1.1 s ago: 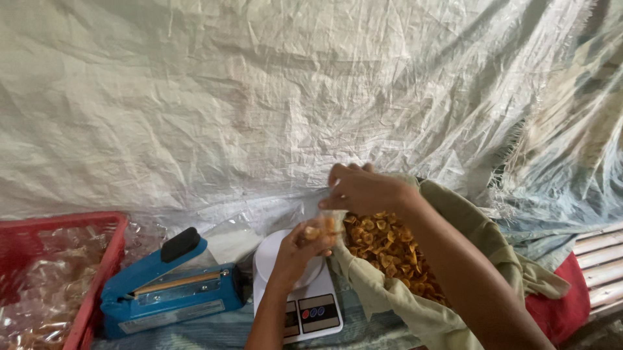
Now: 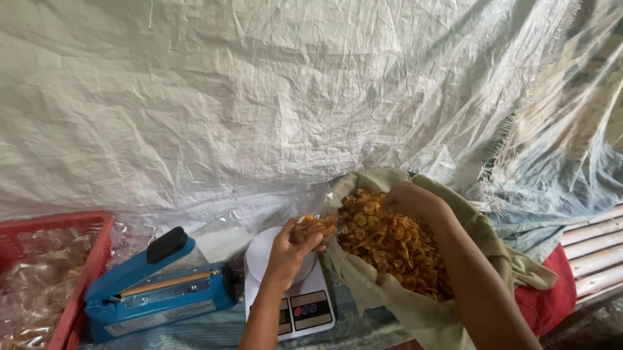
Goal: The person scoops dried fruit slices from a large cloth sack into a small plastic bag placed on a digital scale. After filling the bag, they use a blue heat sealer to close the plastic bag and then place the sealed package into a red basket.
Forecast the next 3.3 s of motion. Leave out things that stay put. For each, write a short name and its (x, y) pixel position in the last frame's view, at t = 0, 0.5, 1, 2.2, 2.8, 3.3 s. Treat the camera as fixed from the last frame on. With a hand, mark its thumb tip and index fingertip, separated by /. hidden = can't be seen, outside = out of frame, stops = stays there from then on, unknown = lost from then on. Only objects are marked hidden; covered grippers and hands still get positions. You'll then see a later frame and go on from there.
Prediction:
small clear plastic bag of fruit slices: (314, 227) (317, 230) (319, 226) (282, 254) stops
left hand: (318, 234)/(314, 219) (323, 239)/(318, 219) (323, 236)/(321, 223) (236, 219)/(231, 207) (249, 221)/(249, 209) (260, 222)/(260, 212)
right hand: (384, 212)/(384, 212) (361, 179)/(356, 176) (330, 205)/(336, 207) (311, 263)/(293, 260) (331, 225)/(328, 223) (359, 215)/(359, 212)

